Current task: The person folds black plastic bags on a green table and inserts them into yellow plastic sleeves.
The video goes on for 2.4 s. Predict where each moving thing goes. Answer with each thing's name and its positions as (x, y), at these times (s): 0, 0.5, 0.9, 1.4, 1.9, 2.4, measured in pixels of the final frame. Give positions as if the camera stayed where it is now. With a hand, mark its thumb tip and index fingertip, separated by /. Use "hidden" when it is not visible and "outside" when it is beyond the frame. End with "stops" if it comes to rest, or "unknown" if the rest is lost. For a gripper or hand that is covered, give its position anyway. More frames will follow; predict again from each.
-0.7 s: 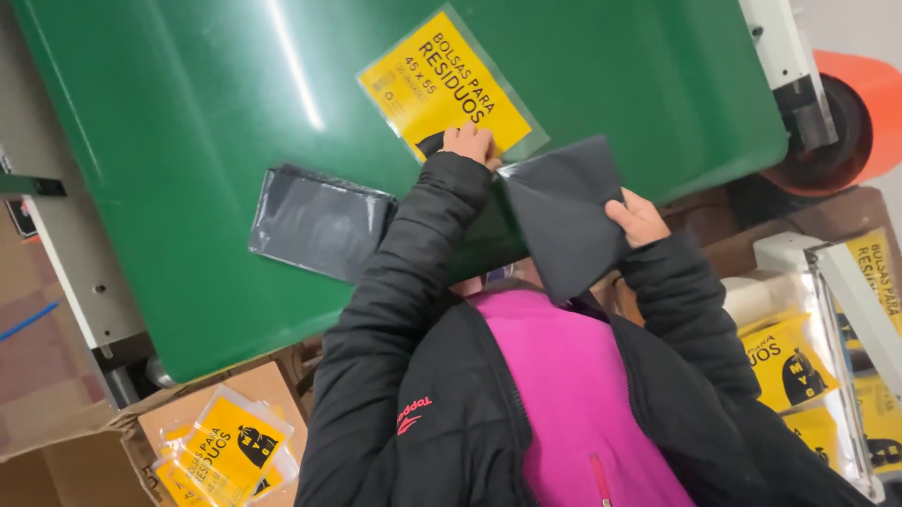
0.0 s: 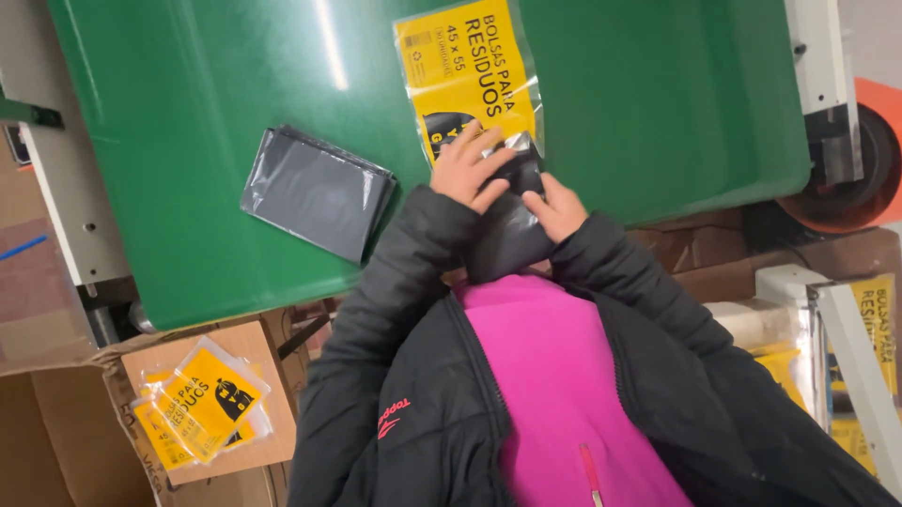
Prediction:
folded black plastic bag: (507, 214) (496, 204) (480, 137) hidden hidden hidden
yellow printed plastic sleeve: (469, 83) (467, 105) (456, 75) (424, 116) (413, 162) hidden
folded black plastic bag: (318, 193) (318, 193) (318, 193) (342, 187) (370, 191) (380, 185)
left hand: (499, 183)/(501, 147) (444, 198)/(434, 195) (426, 163)/(414, 169) (273, 178)/(256, 165) (226, 366)/(223, 370) (226, 379)/(230, 377)
right hand: (528, 191)/(525, 176) (543, 155)/(547, 169) (540, 107)/(540, 121) (371, 182)/(371, 141) (353, 197)/(365, 183) (360, 190)/(368, 176)

